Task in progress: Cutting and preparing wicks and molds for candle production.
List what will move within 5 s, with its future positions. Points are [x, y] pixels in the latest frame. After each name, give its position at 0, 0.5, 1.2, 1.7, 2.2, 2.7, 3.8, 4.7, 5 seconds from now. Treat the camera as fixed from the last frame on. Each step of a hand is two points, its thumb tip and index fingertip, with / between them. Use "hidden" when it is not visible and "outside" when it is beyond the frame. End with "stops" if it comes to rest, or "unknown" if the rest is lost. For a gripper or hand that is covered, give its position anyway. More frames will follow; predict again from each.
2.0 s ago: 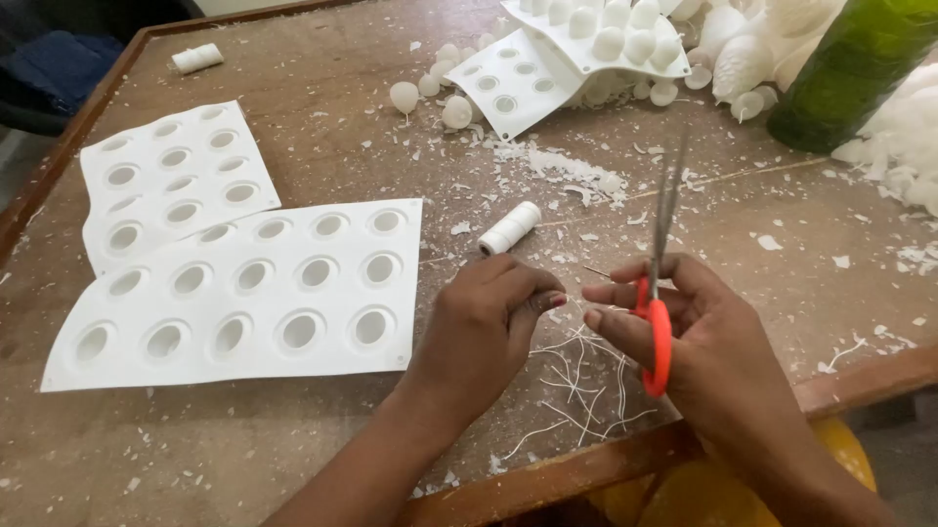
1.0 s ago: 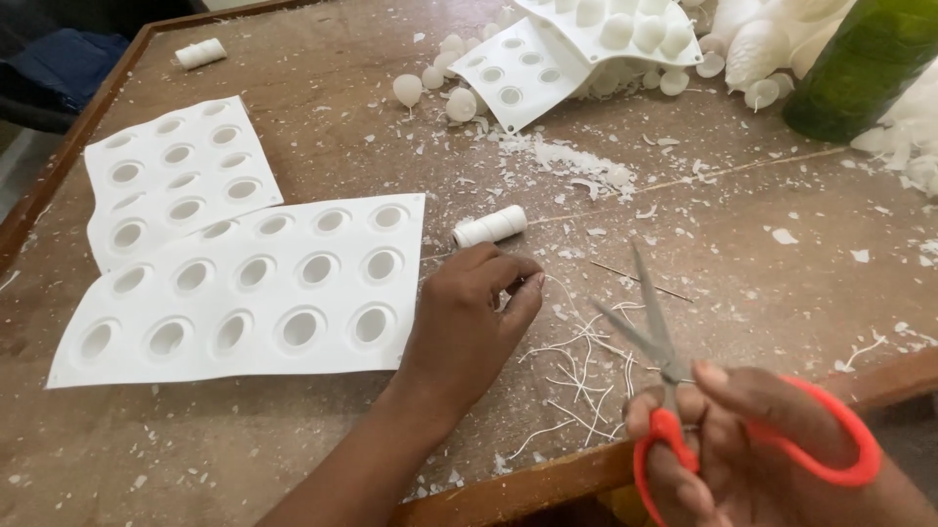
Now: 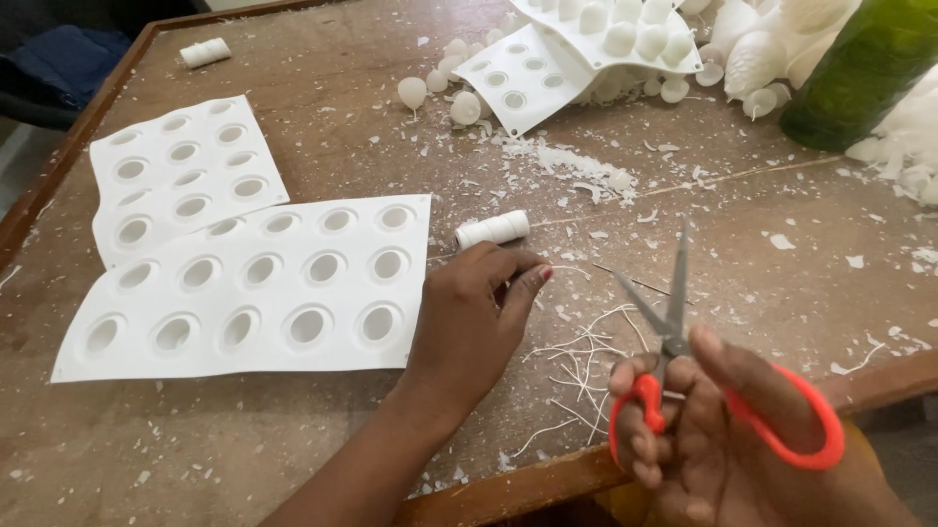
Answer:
red-handled scissors: [676, 354] [687, 298] [692, 235] [638, 398] [618, 332] [727, 289] [835, 504] [867, 456] [679, 265]
left hand: [545, 275]/[538, 266] [559, 285]/[559, 280] [538, 290]/[531, 283] [543, 283]/[538, 272] [547, 280]/[544, 274] [545, 281]/[543, 276] [531, 301]/[530, 293] [543, 289]/[540, 288] [541, 285]/[537, 285]
right hand: [702, 333]/[624, 393] [632, 315]/[633, 302] [656, 265]/[677, 238] [656, 384]/[600, 449] [634, 326]/[607, 372] [679, 302]/[676, 303] [872, 460]/[876, 427] [819, 493]/[817, 463] [641, 307]/[659, 280]

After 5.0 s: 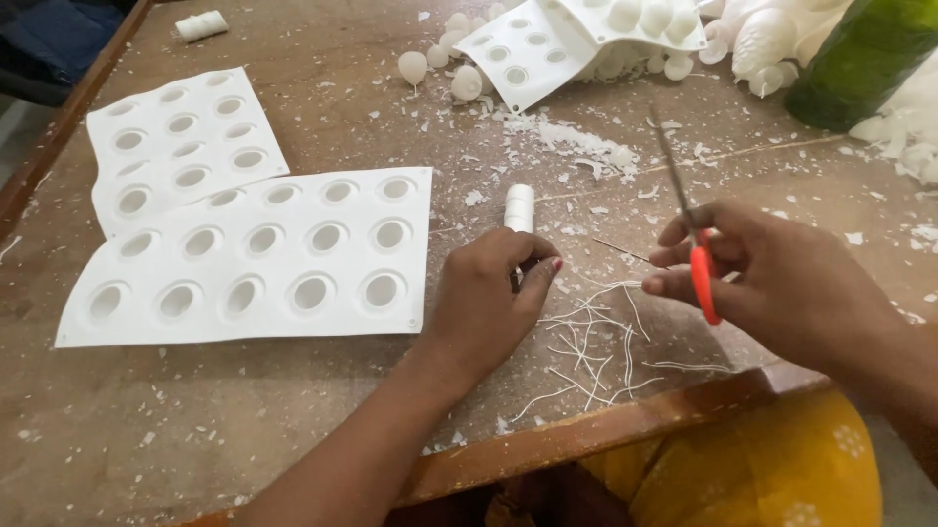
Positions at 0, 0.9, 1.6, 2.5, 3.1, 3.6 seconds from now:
red-handled scissors: [698, 246] [656, 342] [697, 283] [634, 324] [719, 267] [671, 334]
left hand: [556, 265]/[552, 265] [546, 253]/[539, 253] [536, 238]/[530, 245] [579, 257]/[541, 225] [552, 256]/[538, 228] [575, 266]/[584, 258]
right hand: [658, 288]/[677, 262] [673, 322]/[639, 390] [719, 238]/[652, 325] [635, 309]/[614, 375] [688, 268]/[707, 306] [699, 320]/[651, 365]

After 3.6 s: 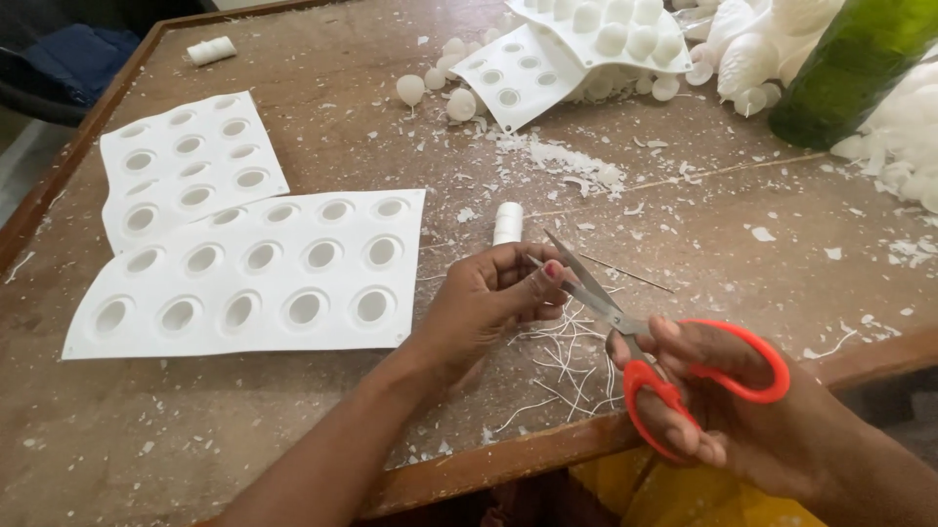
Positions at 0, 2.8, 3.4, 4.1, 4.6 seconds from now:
red-handled scissors: [642, 337] [681, 249] stops
bunch of cut wick pieces: [570, 359] [564, 376] [578, 379] [559, 346] [545, 339]
right hand: [666, 323]/[623, 367] [607, 373]/[554, 333] [644, 379]/[628, 364] [577, 367]/[565, 311] [585, 324]/[553, 312]

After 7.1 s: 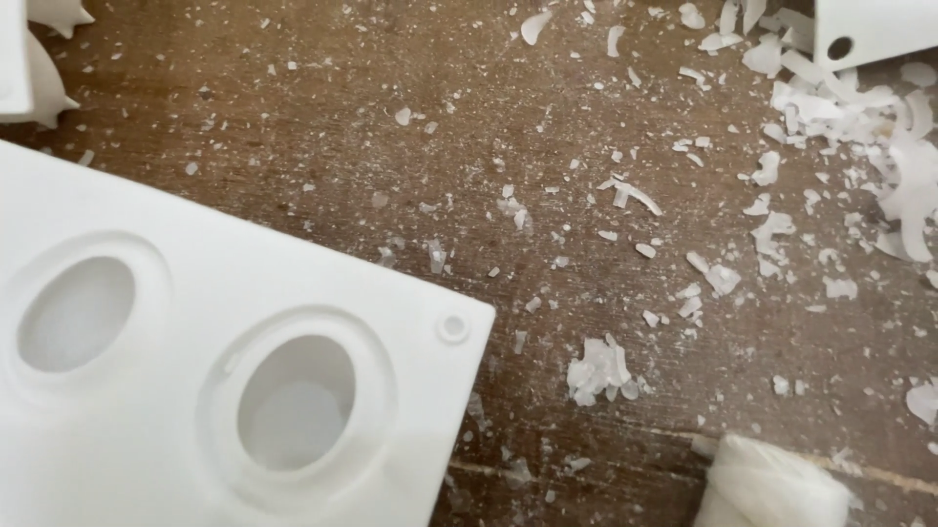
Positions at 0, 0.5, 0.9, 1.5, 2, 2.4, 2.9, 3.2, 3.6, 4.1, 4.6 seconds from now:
long white wick strand: [493, 356] [493, 356] [493, 356] [493, 356] [504, 252] [471, 304] [467, 329] [485, 350] [408, 363] [349, 398] [336, 405]

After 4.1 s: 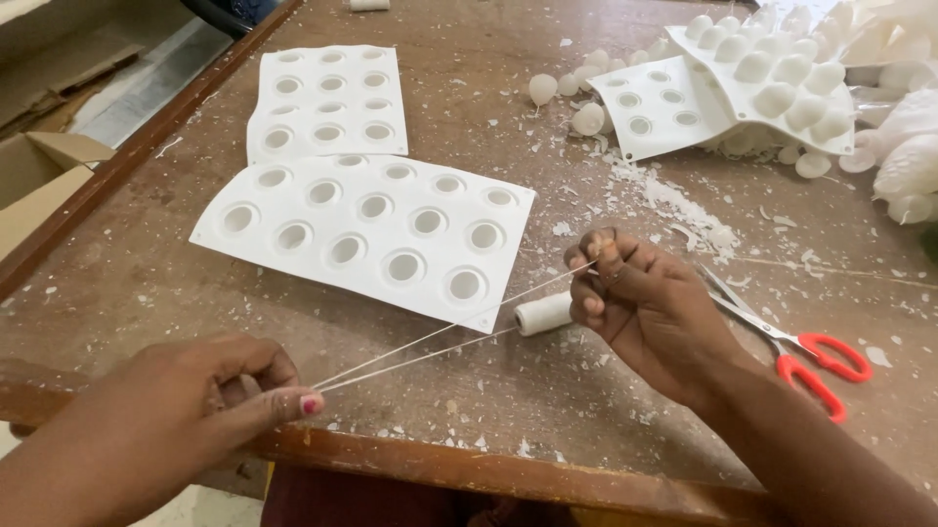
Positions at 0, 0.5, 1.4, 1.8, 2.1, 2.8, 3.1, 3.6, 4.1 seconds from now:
long metal needle: outside outside outside [694, 344] [703, 302] [625, 297] [607, 273] stops
long white wick strand: [440, 331] [419, 339] [430, 352] [426, 351] [424, 350] [414, 356] stops
left hand: [319, 398]/[285, 408] [642, 253]/[586, 209] [645, 284]/[639, 284] [651, 304]/[646, 304] [644, 295]/[641, 297] [600, 242]/[605, 250] stops
right hand: [608, 249]/[602, 258] [617, 238]/[614, 242] [759, 302]/[765, 290] [739, 358]/[756, 357] [741, 324]/[740, 323] [627, 270]/[620, 243] [626, 275]/[626, 261] [627, 277]/[632, 267] [630, 276]/[635, 265]

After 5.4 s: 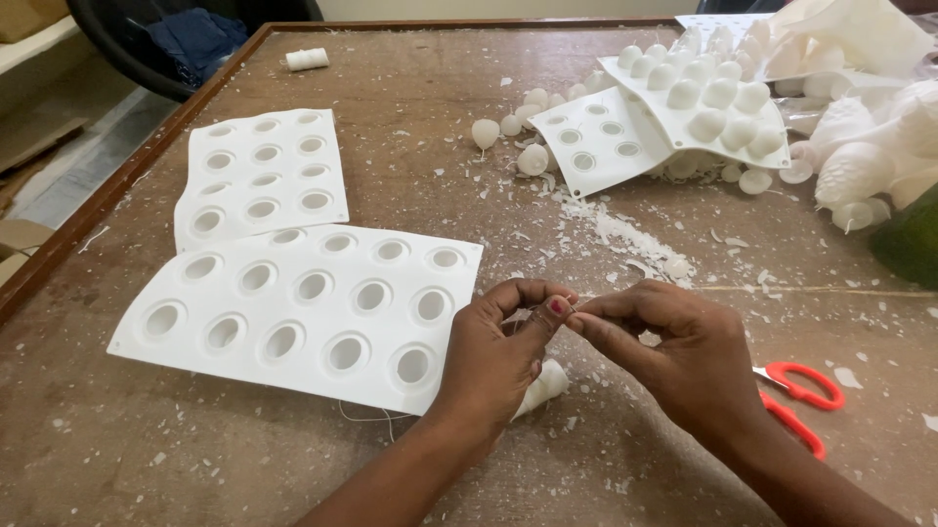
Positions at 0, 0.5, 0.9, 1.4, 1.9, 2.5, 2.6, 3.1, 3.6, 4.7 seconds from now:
long metal needle: [577, 309] [599, 333] [594, 313] [592, 316] [593, 317] [604, 325] [603, 325] [604, 327] hidden [576, 340]
long white wick strand: [381, 419] [384, 421] [387, 423] [385, 421] [385, 422] [388, 419] [387, 419] [389, 418] [390, 419] [584, 297]
left hand: [563, 302]/[570, 305] [549, 295]/[559, 307] [546, 291]/[558, 290] [550, 308]/[559, 315] [557, 309]/[562, 321] [560, 308]/[560, 286] [560, 307]/[558, 285] [561, 304]/[560, 283] [572, 315]/[570, 309] [552, 293]/[556, 295]
right hand: [586, 327]/[588, 315] [581, 340]/[584, 316] [589, 330]/[598, 313] [590, 327]/[597, 310] [590, 330]/[597, 311] [592, 329]/[601, 313] [591, 330]/[599, 313] [592, 331]/[598, 314] [591, 332]/[600, 310] [632, 289]/[617, 291]

